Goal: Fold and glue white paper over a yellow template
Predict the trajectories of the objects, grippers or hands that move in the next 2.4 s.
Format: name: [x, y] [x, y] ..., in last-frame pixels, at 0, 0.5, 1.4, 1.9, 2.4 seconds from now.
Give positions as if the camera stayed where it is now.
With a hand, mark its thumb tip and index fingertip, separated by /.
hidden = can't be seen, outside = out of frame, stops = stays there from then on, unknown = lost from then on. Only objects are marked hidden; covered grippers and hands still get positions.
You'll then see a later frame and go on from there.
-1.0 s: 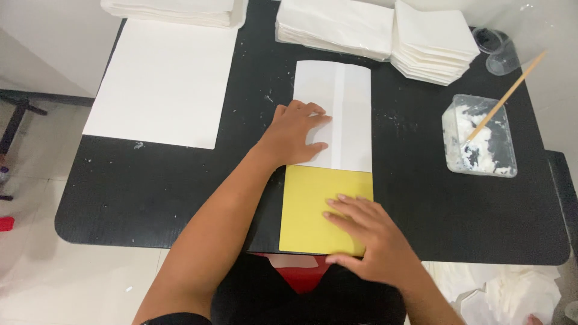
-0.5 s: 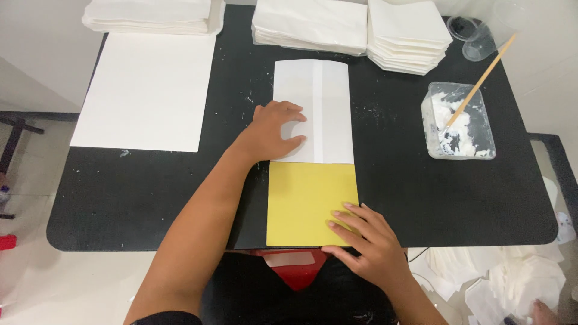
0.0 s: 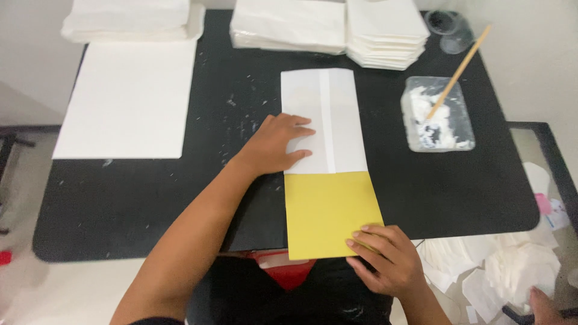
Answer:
white paper sheet: [323, 121] [351, 121] [347, 122] [345, 121] [352, 112]
yellow template: [331, 210] [356, 211] stops
left hand: [308, 153]/[314, 133] [337, 153]/[340, 134] [346, 154]/[345, 116] [319, 150]/[335, 131] [338, 141]/[314, 133]
right hand: [347, 256]/[350, 244] [404, 181]/[400, 169] [370, 98]/[353, 82] [336, 108]/[357, 87] [333, 114]/[344, 98]

